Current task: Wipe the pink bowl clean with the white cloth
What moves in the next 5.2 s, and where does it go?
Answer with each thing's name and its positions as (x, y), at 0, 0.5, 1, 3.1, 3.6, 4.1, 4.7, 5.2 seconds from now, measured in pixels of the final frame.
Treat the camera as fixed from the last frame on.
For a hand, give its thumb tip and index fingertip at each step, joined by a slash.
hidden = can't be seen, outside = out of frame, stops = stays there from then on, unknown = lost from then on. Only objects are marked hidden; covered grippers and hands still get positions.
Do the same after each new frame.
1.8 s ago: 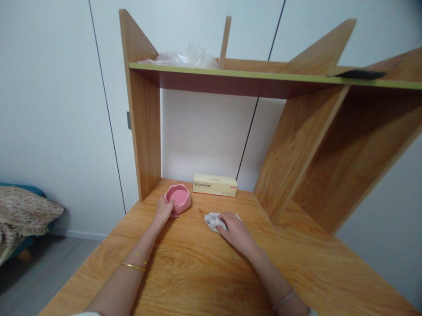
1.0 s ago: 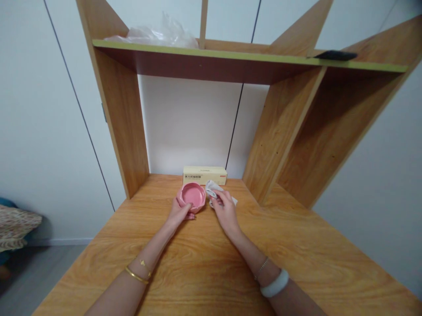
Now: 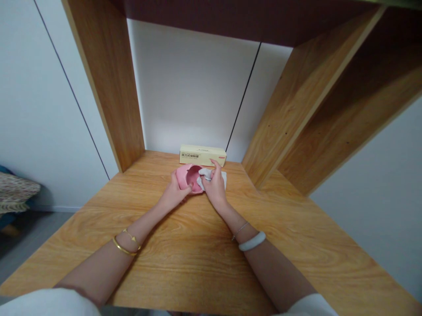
left hand: (193, 185)/(181, 172) (194, 187)/(183, 171) (194, 189)/(185, 171) (197, 186)/(188, 177) (195, 190)/(187, 176) (195, 185)/(188, 171) (192, 189)/(185, 176) (191, 191)/(188, 175)
right hand: (204, 178)/(211, 162) (202, 180)/(210, 168) (203, 181)/(208, 170) (206, 177)/(211, 167) (206, 179)/(210, 166) (206, 180)/(208, 170) (205, 178)/(213, 167) (206, 177)/(211, 165)

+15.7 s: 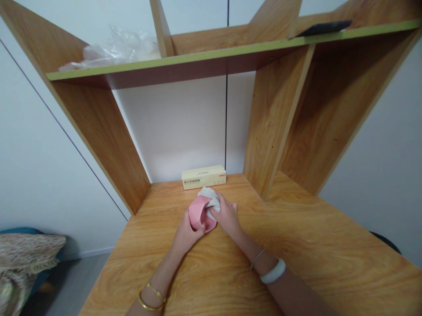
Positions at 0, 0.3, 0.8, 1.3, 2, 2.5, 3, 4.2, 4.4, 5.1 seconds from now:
pink bowl: (201, 213) (201, 209) (199, 210) (196, 210) (198, 215) (198, 216) (197, 212) (187, 203) (196, 197) (243, 200)
white cloth: (211, 200) (213, 203) (212, 205) (206, 205) (209, 204) (208, 205) hidden (202, 230) stops
left hand: (204, 225)/(197, 208) (202, 219)/(191, 204) (200, 219)/(194, 211) (199, 219)/(192, 207) (200, 224)/(193, 207) (199, 222)/(191, 204) (202, 221)/(192, 207) (186, 211)/(183, 208) (186, 210)/(187, 206) (193, 213)/(198, 219)

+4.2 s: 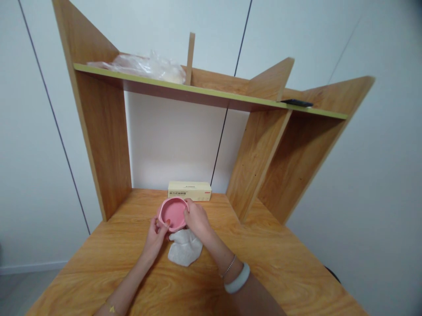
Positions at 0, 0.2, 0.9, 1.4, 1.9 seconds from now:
pink bowl: (173, 213) (183, 209) (224, 219) stops
white cloth: (185, 246) (185, 246) (185, 246) (185, 240) (209, 250)
left hand: (170, 222)/(165, 219) (171, 221)/(170, 217) (175, 225)/(178, 233) (176, 228)/(178, 239) (202, 251)/(213, 257)
right hand: (186, 209)/(183, 203) (198, 206)/(193, 204) (234, 217)/(232, 223) (185, 261)/(186, 243) (216, 269)/(225, 244)

